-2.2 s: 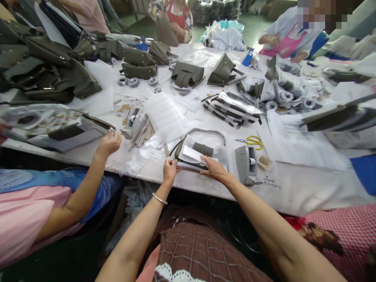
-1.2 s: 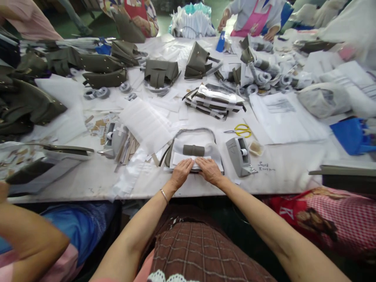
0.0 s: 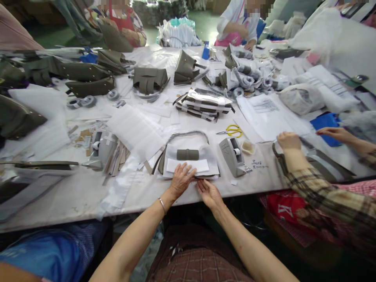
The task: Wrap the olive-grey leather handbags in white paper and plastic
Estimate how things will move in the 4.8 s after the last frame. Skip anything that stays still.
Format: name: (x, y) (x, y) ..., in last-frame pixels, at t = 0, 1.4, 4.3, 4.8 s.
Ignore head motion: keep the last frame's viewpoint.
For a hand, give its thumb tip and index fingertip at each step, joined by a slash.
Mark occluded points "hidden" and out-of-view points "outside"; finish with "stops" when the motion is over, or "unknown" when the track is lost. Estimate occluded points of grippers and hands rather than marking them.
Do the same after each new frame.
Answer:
right hand: (202, 179)/(203, 179) (203, 165)/(199, 169) (129, 194)/(132, 190) (129, 176)/(135, 177)

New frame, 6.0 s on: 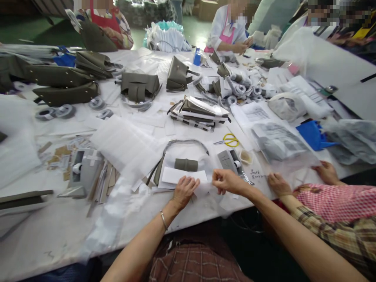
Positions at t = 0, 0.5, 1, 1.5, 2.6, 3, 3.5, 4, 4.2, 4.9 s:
olive-grey handbag with white paper: (185, 172) (185, 172) (185, 172) (185, 173) (184, 172) (185, 171) (183, 170) (179, 167) stops
white translucent wrapping strip: (207, 186) (200, 177) (200, 181) (203, 171) (202, 169) (202, 176) (198, 170) (188, 165) (186, 164) (188, 170)
left hand: (195, 186)/(199, 180) (195, 186)/(200, 181) (197, 187)/(201, 181) (196, 188)/(199, 183) (194, 186)/(197, 179) (193, 185)/(198, 177) (188, 183)/(193, 178) (175, 179)/(183, 170) (174, 177)/(182, 167) (177, 179)/(186, 172)
right hand: (213, 183)/(216, 183) (202, 161)/(201, 164) (206, 188)/(201, 173) (198, 155)/(196, 157) (199, 151)/(199, 146) (199, 169)/(195, 161) (218, 155)/(215, 155) (202, 151)/(199, 147) (196, 151)/(191, 149) (203, 162)/(199, 166)

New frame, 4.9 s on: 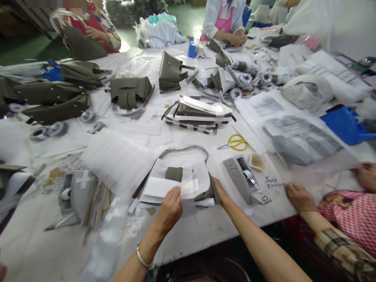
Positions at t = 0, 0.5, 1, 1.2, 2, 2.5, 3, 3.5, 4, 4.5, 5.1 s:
olive-grey handbag with white paper: (177, 183) (179, 185) (174, 187) (173, 186) (179, 186) (178, 186) (177, 185) (176, 185) (178, 185) (179, 186) (177, 192)
white translucent wrapping strip: (188, 186) (195, 188) (191, 191) (189, 186) (198, 186) (196, 185) (195, 183) (196, 186) (197, 186) (199, 189) (198, 194)
left hand: (176, 200)/(185, 190) (187, 199)/(193, 193) (187, 204)/(192, 194) (188, 202)/(193, 197) (188, 201)/(196, 192) (190, 202)/(197, 194) (192, 204)/(198, 195) (191, 204)/(199, 196) (197, 209)/(200, 204) (197, 207)/(199, 204) (155, 171)/(162, 163)
right hand: (205, 176)/(201, 179) (205, 209)/(208, 208) (202, 209)/(200, 208) (190, 183)/(184, 176) (205, 205)/(201, 207) (198, 208)/(198, 213) (197, 208)/(197, 213) (198, 205)/(200, 207) (199, 208)/(200, 209) (208, 235)/(203, 227) (203, 226)/(203, 232)

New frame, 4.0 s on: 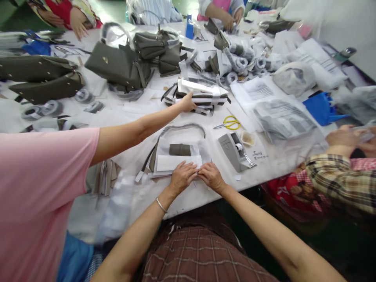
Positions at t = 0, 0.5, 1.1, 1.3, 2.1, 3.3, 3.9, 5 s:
left hand: (196, 175)/(198, 171) (196, 174)/(197, 172) (160, 141)/(165, 136) (136, 153)/(145, 146) (197, 171)/(198, 169) (195, 174)/(198, 171) (195, 167)/(195, 170) (193, 171)/(198, 170)
right hand: (198, 174)/(198, 175) (205, 195)/(200, 189) (201, 188)/(200, 193) (200, 193)/(201, 197) (204, 180)/(199, 182) (196, 166)/(199, 171) (197, 165)/(197, 168) (196, 163)/(197, 165)

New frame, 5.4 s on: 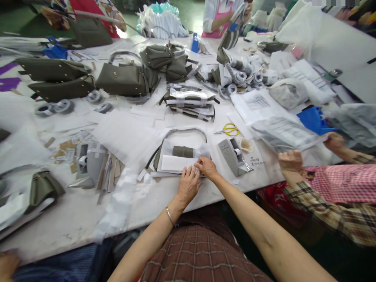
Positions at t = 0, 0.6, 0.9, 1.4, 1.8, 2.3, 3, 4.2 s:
white translucent wrapping strip: (197, 158) (203, 164) (208, 164) (210, 165) (207, 166) (200, 165) (196, 165) (202, 161)
piece of clear tape: hidden hidden hidden (251, 162) (256, 181) (198, 170) (194, 155) hidden
left hand: (201, 182)/(201, 171) (201, 182)/(201, 170) (199, 180)/(201, 169) (198, 179)/(201, 169) (199, 180)/(202, 169) (198, 179)/(203, 169) (198, 180)/(203, 169) (175, 170)/(176, 165)
right hand: (196, 164)/(198, 166) (244, 158)/(243, 159) (248, 162)/(246, 165) (255, 166)/(253, 168) (255, 181)/(259, 184) (202, 170)/(202, 171) (196, 156)/(190, 149) (194, 178)/(189, 168)

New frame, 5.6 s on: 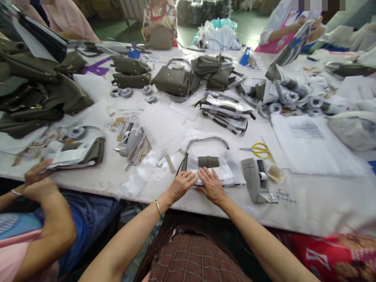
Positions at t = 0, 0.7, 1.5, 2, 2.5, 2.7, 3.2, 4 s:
left hand: (192, 184)/(198, 180) (192, 185)/(196, 176) (198, 178)/(188, 172) (196, 171)/(190, 169) (196, 176)/(203, 167) (196, 173)/(202, 168) (196, 178)/(199, 177) (197, 181)/(199, 177)
right hand: (200, 186)/(198, 172) (203, 182)/(197, 174) (202, 185)/(196, 174) (201, 179)/(198, 169) (203, 174)/(199, 167) (204, 175)/(199, 168) (201, 178)/(198, 172) (199, 130)/(204, 132)

